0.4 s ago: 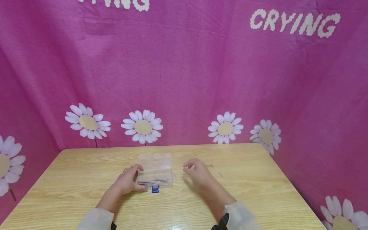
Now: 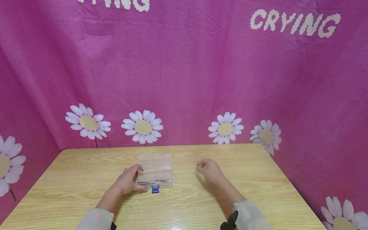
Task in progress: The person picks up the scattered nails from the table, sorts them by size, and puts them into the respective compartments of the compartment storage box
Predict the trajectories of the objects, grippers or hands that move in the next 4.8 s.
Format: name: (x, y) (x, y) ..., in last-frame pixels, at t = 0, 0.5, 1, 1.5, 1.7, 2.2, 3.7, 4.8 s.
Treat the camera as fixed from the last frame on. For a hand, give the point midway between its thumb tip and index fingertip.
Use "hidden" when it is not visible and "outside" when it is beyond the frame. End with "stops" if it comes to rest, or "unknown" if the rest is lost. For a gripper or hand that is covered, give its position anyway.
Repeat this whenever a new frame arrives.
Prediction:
long metal nail: (207, 166) (207, 166) (207, 167) (207, 166) (207, 167) (209, 165) (193, 166) (168, 175)
right hand: (199, 164) (207, 164) (213, 163) (213, 165) (213, 165) (213, 166) (199, 165) (175, 171)

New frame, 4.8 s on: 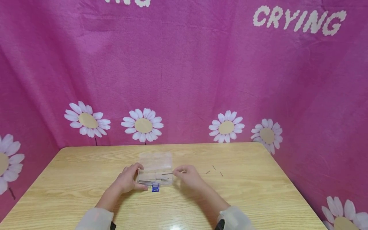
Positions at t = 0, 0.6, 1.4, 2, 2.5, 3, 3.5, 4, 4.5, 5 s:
right hand: (176, 170) (172, 173) (172, 173) (191, 166) (205, 166) (212, 167) (219, 168) (223, 172) (224, 172) (218, 170)

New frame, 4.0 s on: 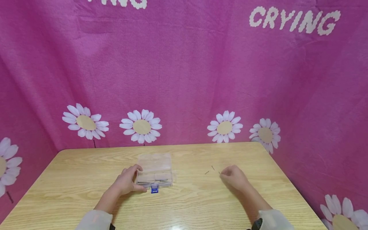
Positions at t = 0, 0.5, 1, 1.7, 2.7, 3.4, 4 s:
short metal nail: (220, 173) (220, 174) (215, 174) (201, 173) hidden (168, 171) (161, 173)
right hand: (222, 172) (222, 172) (217, 170) (202, 169) (180, 167) (172, 169) (164, 171)

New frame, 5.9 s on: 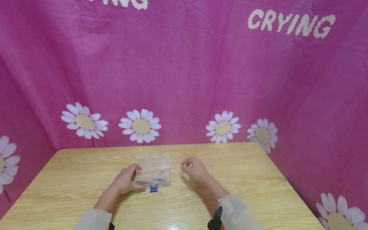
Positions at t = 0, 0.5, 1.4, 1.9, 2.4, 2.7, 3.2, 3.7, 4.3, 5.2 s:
short metal nail: (211, 167) (211, 167) (211, 167) (211, 167) (211, 168) (211, 169) (202, 168) (191, 168) (176, 171) (166, 173)
right hand: (184, 164) (197, 164) (212, 165) (214, 167) (215, 167) (213, 167) (204, 166) (194, 167) (180, 170) (171, 171)

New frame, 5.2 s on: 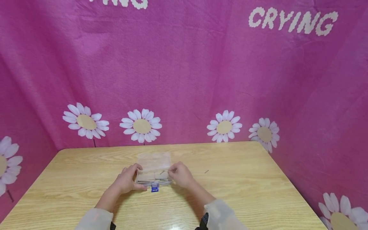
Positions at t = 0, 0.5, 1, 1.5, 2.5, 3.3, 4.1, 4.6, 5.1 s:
right hand: (172, 170) (172, 170) (176, 166) (189, 165) (211, 168) (210, 170) (212, 168) (213, 167) (210, 165)

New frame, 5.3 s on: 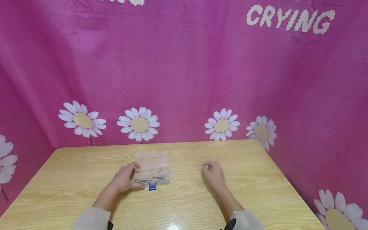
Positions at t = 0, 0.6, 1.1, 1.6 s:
short metal nail: (200, 165) (183, 162) (171, 165) hidden
right hand: (204, 164) (189, 161) (177, 164) unknown

